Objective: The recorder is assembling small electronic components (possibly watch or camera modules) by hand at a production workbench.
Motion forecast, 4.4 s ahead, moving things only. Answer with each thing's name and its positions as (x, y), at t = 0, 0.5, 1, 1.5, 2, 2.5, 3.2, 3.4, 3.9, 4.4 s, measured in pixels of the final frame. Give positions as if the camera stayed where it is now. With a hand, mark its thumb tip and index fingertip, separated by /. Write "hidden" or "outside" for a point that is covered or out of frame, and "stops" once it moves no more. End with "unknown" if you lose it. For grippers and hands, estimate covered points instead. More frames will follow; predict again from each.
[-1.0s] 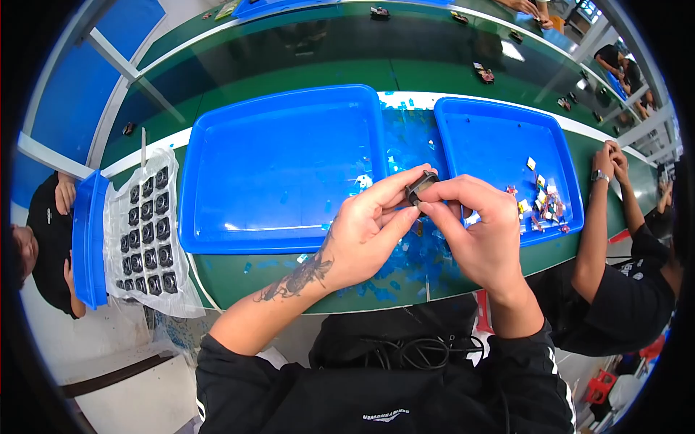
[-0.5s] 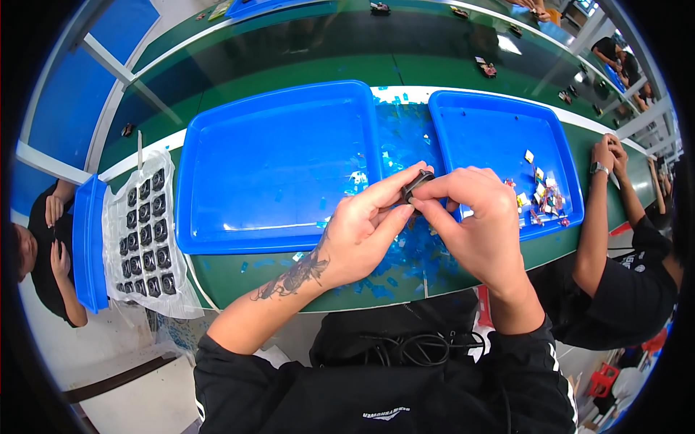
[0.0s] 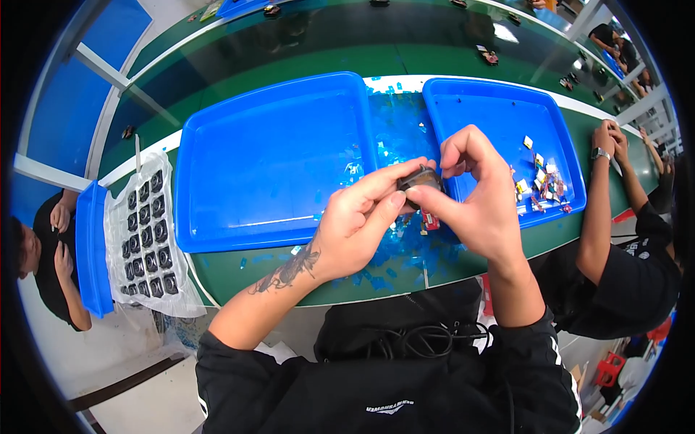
small black electronic module with wired circuit board: (419, 187) (415, 178) (420, 205) (411, 198) (421, 195) (420, 199) (408, 75) (392, 46) (414, 47) (414, 47)
left hand: (399, 198)/(416, 159) (405, 206)/(429, 186) (421, 229)/(429, 214) (417, 215)/(423, 206) (411, 217)/(428, 181) (413, 209)/(432, 181) (399, 159)/(362, 105) (219, 330)/(201, 301) unknown
right hand: (422, 190)/(452, 169) (435, 213)/(438, 205) (453, 216)/(450, 209) (438, 214)/(448, 196) (435, 204)/(454, 186) (427, 204)/(447, 174) (406, 85)/(403, 63) (394, 49)/(404, 38) (428, 34)/(438, 21) (528, 273)/(537, 260)

